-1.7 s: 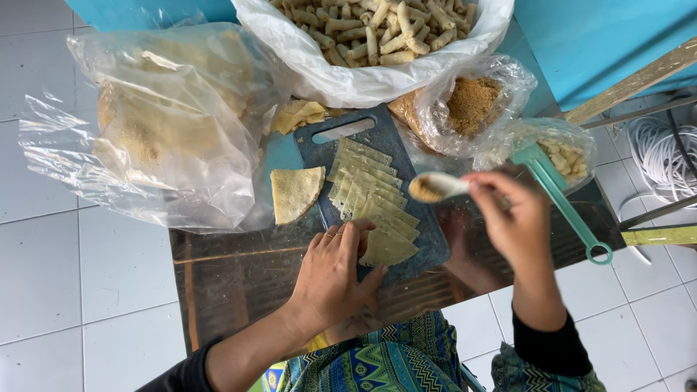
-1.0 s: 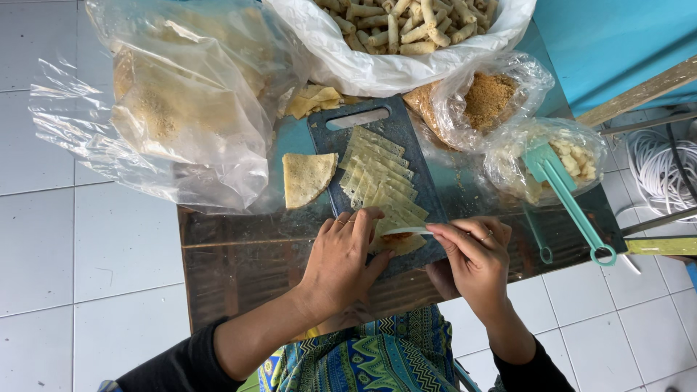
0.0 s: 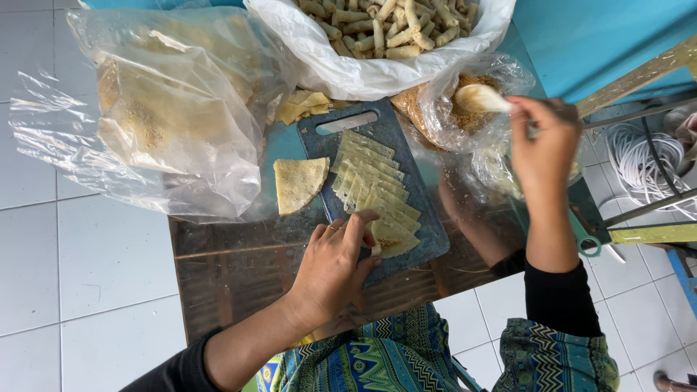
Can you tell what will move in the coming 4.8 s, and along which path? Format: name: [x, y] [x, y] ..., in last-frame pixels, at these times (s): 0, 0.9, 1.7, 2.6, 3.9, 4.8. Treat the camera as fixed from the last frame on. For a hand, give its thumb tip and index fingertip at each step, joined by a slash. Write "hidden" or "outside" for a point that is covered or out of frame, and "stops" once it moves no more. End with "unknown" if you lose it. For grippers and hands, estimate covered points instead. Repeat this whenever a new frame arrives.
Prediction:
thin pastry wrapper: [392, 238] [406, 227] [405, 226] [408, 223] [417, 197] [442, 172]
left hand: [375, 263]/[374, 218] [374, 261]/[382, 248] [384, 235]/[378, 229] [379, 237]/[377, 230] [383, 219]/[388, 203] [390, 223]/[377, 199]
right hand: [507, 101]/[507, 90] [410, 250]/[408, 235] [404, 233]/[403, 224] [407, 232]/[409, 221] [422, 219]/[411, 206] [444, 192]/[433, 181]

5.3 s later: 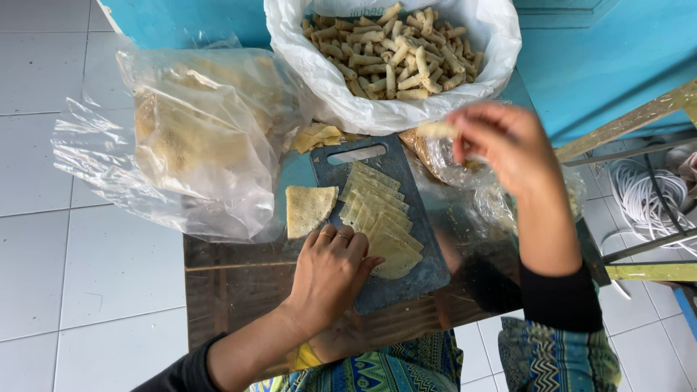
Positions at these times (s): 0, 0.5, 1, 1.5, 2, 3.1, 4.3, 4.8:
small white plastic spoon: [476, 157] [478, 153] [477, 159] [495, 151] [461, 213] [421, 257] [479, 163] [479, 163]
left hand: [379, 261]/[361, 252] [377, 268]/[366, 256] [376, 264]/[366, 260] [384, 263]/[373, 241] [376, 264]/[374, 236] [375, 266]/[377, 237] [371, 284]/[387, 267] [369, 287]/[382, 255]
right hand: [459, 122]/[448, 119] [479, 165]/[490, 151] [478, 169]/[481, 155] [501, 161]/[507, 147] [475, 227]/[475, 209] [438, 266]/[439, 258] [415, 267]/[423, 258] [402, 284]/[399, 263]

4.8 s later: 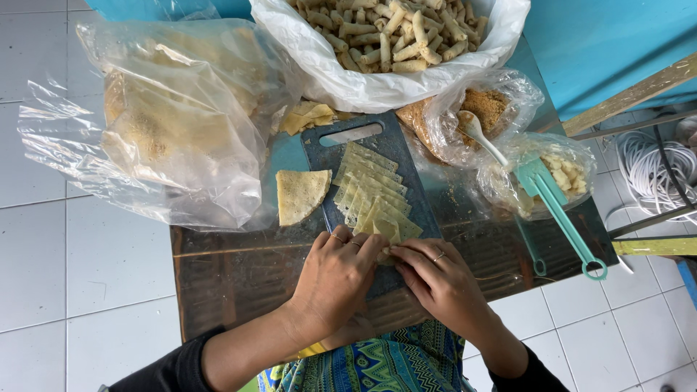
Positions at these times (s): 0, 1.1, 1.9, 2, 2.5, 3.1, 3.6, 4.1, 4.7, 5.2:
small white plastic spoon: [484, 139] [484, 139] [484, 139] [484, 139] [484, 139] [484, 139] [480, 135] [476, 131] [467, 137] [502, 109]
thin pastry wrapper: [384, 244] [383, 239] [384, 233] [384, 232] [376, 224] [381, 205] [446, 47] hidden hidden hidden
thin pastry wrapper: hidden hidden hidden [384, 246] [384, 246] [387, 226] [394, 235] [388, 245] stops
left hand: [366, 273]/[380, 241] [375, 251]/[374, 240] [370, 243]/[370, 234] [373, 236]/[371, 230] [376, 239]/[366, 211] [393, 274]/[389, 253] [393, 284]/[392, 269] [379, 270]/[358, 247] [370, 255]/[356, 250] [365, 246]/[358, 241]
right hand: [401, 269]/[398, 249] [400, 251]/[394, 235] [403, 238]/[394, 225] [398, 234]/[393, 222] [400, 243]/[388, 219] [398, 209]/[385, 183] [465, 66]/[470, 63] [478, 137]/[492, 133] [475, 132]/[474, 131] [514, 109]/[515, 108]

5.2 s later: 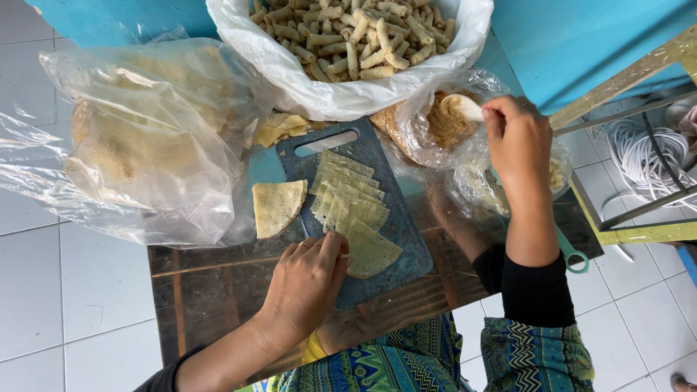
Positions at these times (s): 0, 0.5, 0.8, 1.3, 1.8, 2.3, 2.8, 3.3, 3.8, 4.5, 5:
small white plastic spoon: [475, 111] [463, 112] [470, 116] [459, 111] [476, 114] [405, 237] [388, 252] [393, 253] [445, 141] stops
left hand: [346, 258]/[338, 253] [345, 261]/[341, 252] [344, 262]/[340, 250] [346, 264]/[342, 251] [345, 267]/[342, 254] [358, 281]/[343, 252] [362, 279]/[344, 253] [352, 280]/[343, 250] [354, 290]/[349, 253] [344, 280]/[349, 273] [341, 271]/[347, 250]
right hand: [488, 110]/[489, 109] [474, 109]/[472, 106] [482, 114]/[482, 112] [470, 109]/[468, 104] [487, 111]/[487, 106] [422, 238]/[418, 227] [413, 257]/[407, 248] [410, 248]/[405, 241] [470, 171]/[473, 157] [376, 274]/[376, 257] [374, 259]/[370, 246]

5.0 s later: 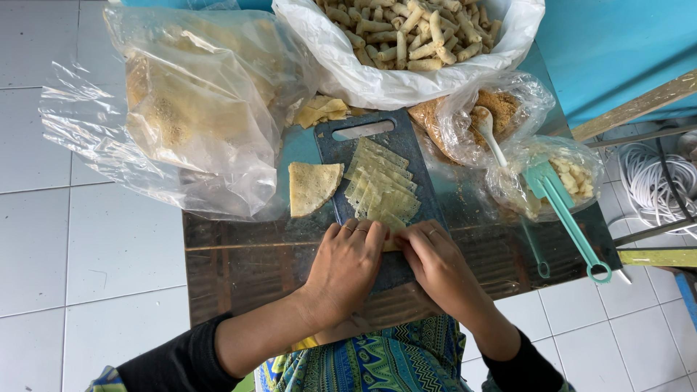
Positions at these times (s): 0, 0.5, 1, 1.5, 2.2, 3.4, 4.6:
small white plastic spoon: [490, 137] [490, 137] [490, 137] [490, 137] [490, 137] hidden [484, 116]
thin pastry wrapper: [392, 236] [393, 237] [390, 238] [388, 240] [391, 222] outside hidden
thin pastry wrapper: hidden hidden hidden hidden [390, 235] [402, 227] [393, 236]
left hand: [370, 256]/[378, 235] [383, 250]/[376, 245] [377, 242]/[374, 234] [379, 246]/[375, 239] [357, 302]/[370, 213] [391, 271]/[383, 251] [381, 249]/[368, 234]
right hand: [403, 247]/[400, 235] [406, 251]/[403, 238] [401, 245]/[400, 233] [400, 247]/[402, 234] [416, 232]/[395, 201] outside [490, 130]/[490, 116]

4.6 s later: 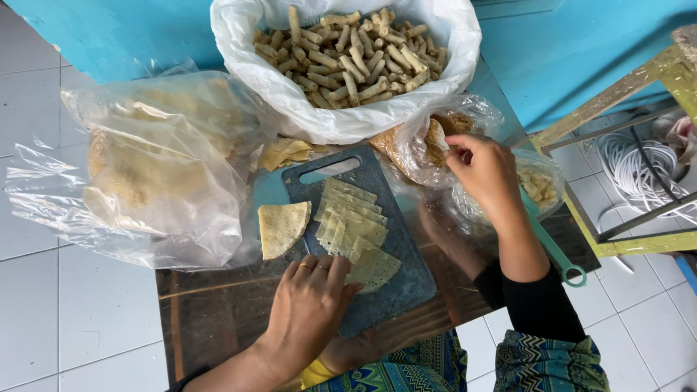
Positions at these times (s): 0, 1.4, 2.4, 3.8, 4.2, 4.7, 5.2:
small white plastic spoon: [443, 142] [389, 272] [391, 272] [447, 159] stops
left hand: [356, 288]/[342, 274] [344, 280]/[339, 262] [341, 286]/[342, 263] [353, 301]/[353, 270] [346, 300]/[353, 291] [347, 290]/[349, 282] [351, 279]/[348, 273]
right hand: [450, 154]/[449, 141] [413, 302]/[413, 273] [404, 315]/[412, 280] [444, 205]/[455, 190] [384, 279]/[395, 271] [371, 302]/[371, 282] [368, 276]/[374, 263]

